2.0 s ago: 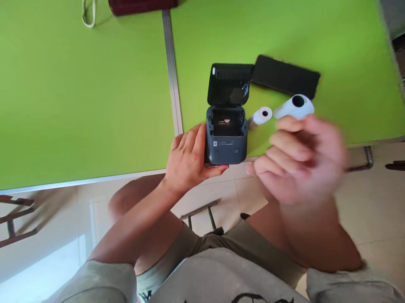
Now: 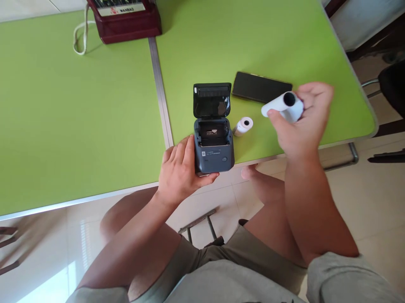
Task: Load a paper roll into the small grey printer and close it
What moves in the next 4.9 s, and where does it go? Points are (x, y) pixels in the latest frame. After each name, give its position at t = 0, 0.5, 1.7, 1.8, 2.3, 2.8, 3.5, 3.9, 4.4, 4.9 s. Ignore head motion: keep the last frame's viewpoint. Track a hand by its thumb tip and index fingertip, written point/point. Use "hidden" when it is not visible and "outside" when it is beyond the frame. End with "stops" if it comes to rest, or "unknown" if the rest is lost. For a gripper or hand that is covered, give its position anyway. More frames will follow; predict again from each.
thin white paper roll with wide black core: (283, 104) (217, 127) (208, 139) (211, 139) (216, 140) hidden hidden hidden (217, 147) (215, 136)
left hand: (221, 175)/(196, 135) (219, 173)/(197, 137) (221, 175)/(201, 137) (220, 174)/(211, 146) (219, 175)/(214, 151) (216, 172)/(208, 141) (222, 180)/(195, 137) stops
right hand: (268, 112)/(293, 93) (223, 132)/(209, 122) (216, 141)/(221, 151) (216, 154)/(222, 164) (229, 113)/(231, 85) (220, 137)/(244, 153) (226, 131)/(223, 117) (221, 144)/(218, 120) (226, 135)/(222, 121) (222, 132)/(221, 139)

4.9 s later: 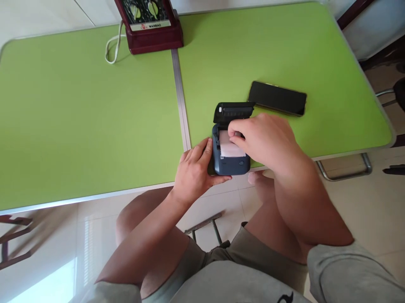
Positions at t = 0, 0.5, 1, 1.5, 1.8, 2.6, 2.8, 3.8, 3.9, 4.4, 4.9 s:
thin white paper roll with wide black core: (232, 139) (238, 133) (294, 113) (288, 115) stops
white paper roll with narrow core: (262, 131) (262, 131) (262, 131) (262, 131) (265, 127) (240, 129) (234, 129) (230, 142) (231, 141) hidden hidden
left hand: (233, 177)/(213, 138) (232, 179)/(215, 138) (232, 177)/(212, 136) (233, 177)/(212, 137) (233, 176)/(212, 137) (233, 177)/(213, 139) (233, 177)/(214, 138) (229, 173)/(226, 147) (228, 173)/(228, 150) (229, 173)/(227, 153) (226, 172)/(221, 142)
right hand: (239, 135)/(237, 142) (244, 139)/(239, 128) (278, 115)/(280, 112) (277, 126)/(283, 107) (258, 132)/(258, 115) (245, 134)/(233, 126) (241, 133)/(234, 125) (235, 153)/(238, 157) (244, 140)/(243, 140) (238, 134)/(237, 119) (231, 143)/(228, 120)

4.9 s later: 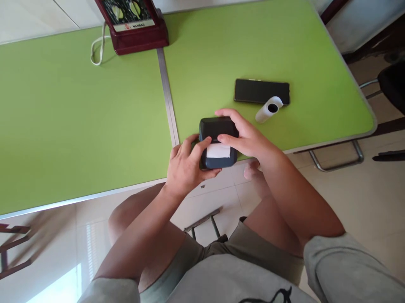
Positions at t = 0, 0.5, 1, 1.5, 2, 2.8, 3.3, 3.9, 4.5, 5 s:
white paper roll with narrow core: hidden hidden hidden hidden (218, 134) (250, 104) (248, 130) (245, 118) stops
left hand: (216, 168)/(208, 139) (220, 169)/(201, 136) (222, 172)/(203, 135) (221, 170)/(200, 135) (222, 171)/(202, 136) (221, 171)/(202, 137) (221, 170)/(202, 135) stops
right hand: (217, 139)/(212, 117) (229, 128)/(226, 117) (223, 145)/(225, 114) (225, 140)/(222, 121) (223, 120)/(224, 122) (246, 114)/(246, 82) (233, 135)/(241, 133) (272, 116)/(277, 102) (259, 125)/(259, 109) (261, 122)/(264, 100)

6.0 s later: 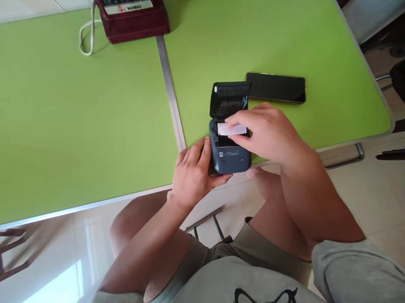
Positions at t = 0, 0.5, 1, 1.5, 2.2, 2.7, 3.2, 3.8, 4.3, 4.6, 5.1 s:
small grey printer with hinged lid: (230, 146) (230, 145) (231, 144) (229, 144) (230, 143) (222, 146) (222, 145) (224, 147) stops
thin white paper roll with wide black core: (232, 129) (230, 139) hidden hidden hidden hidden hidden (223, 141) (223, 141) (222, 139) (323, 72)
left hand: (233, 173)/(211, 138) (229, 171)/(228, 144) (230, 171)/(228, 148) (227, 171)/(224, 143) (235, 176)/(209, 132) (230, 176)/(203, 135) (230, 180)/(203, 136) stops
right hand: (232, 128)/(229, 130) (230, 149)/(239, 161) (272, 94)/(264, 116) (234, 134)/(258, 150) (247, 129)/(258, 159) (235, 138)/(247, 156) (232, 141)/(251, 155) (237, 124)/(252, 128) (224, 130)/(226, 132) (223, 138)/(217, 133) (319, 89)/(302, 71)

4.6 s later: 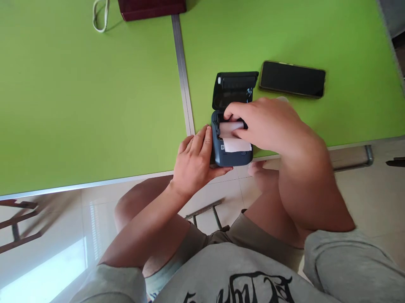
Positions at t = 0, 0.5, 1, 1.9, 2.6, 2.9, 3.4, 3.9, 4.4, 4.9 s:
thin white paper roll with wide black core: (231, 129) (350, 62) (303, 97) (306, 100) stops
white paper roll with narrow core: (274, 109) (274, 109) (274, 109) (263, 113) (260, 116) (256, 117) (238, 125) (233, 125) (231, 131) hidden
left hand: (232, 169)/(213, 127) (233, 168)/(213, 126) (235, 168)/(214, 122) (235, 168)/(213, 123) (234, 169)/(211, 124) (234, 168)/(211, 124) (234, 167)/(210, 125) (234, 165)/(216, 125) (229, 163)/(229, 141) (228, 163)/(221, 130)
right hand: (232, 128)/(227, 122) (342, 81)/(326, 60) (290, 109)/(301, 92) (256, 120)/(255, 108) (253, 124)/(250, 107) (250, 130)/(245, 107) (241, 132)/(235, 121) (240, 124)/(241, 130) (257, 107)/(258, 76) (234, 128)/(229, 108)

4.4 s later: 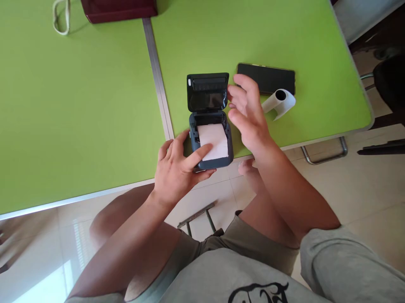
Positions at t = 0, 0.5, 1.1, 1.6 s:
left hand: (213, 167)/(210, 144) (213, 167)/(202, 134) (221, 169)/(193, 127) (219, 172)/(193, 131)
right hand: (230, 110)/(231, 79) (213, 131)/(207, 111) (230, 109)/(221, 111) (216, 127)/(209, 107)

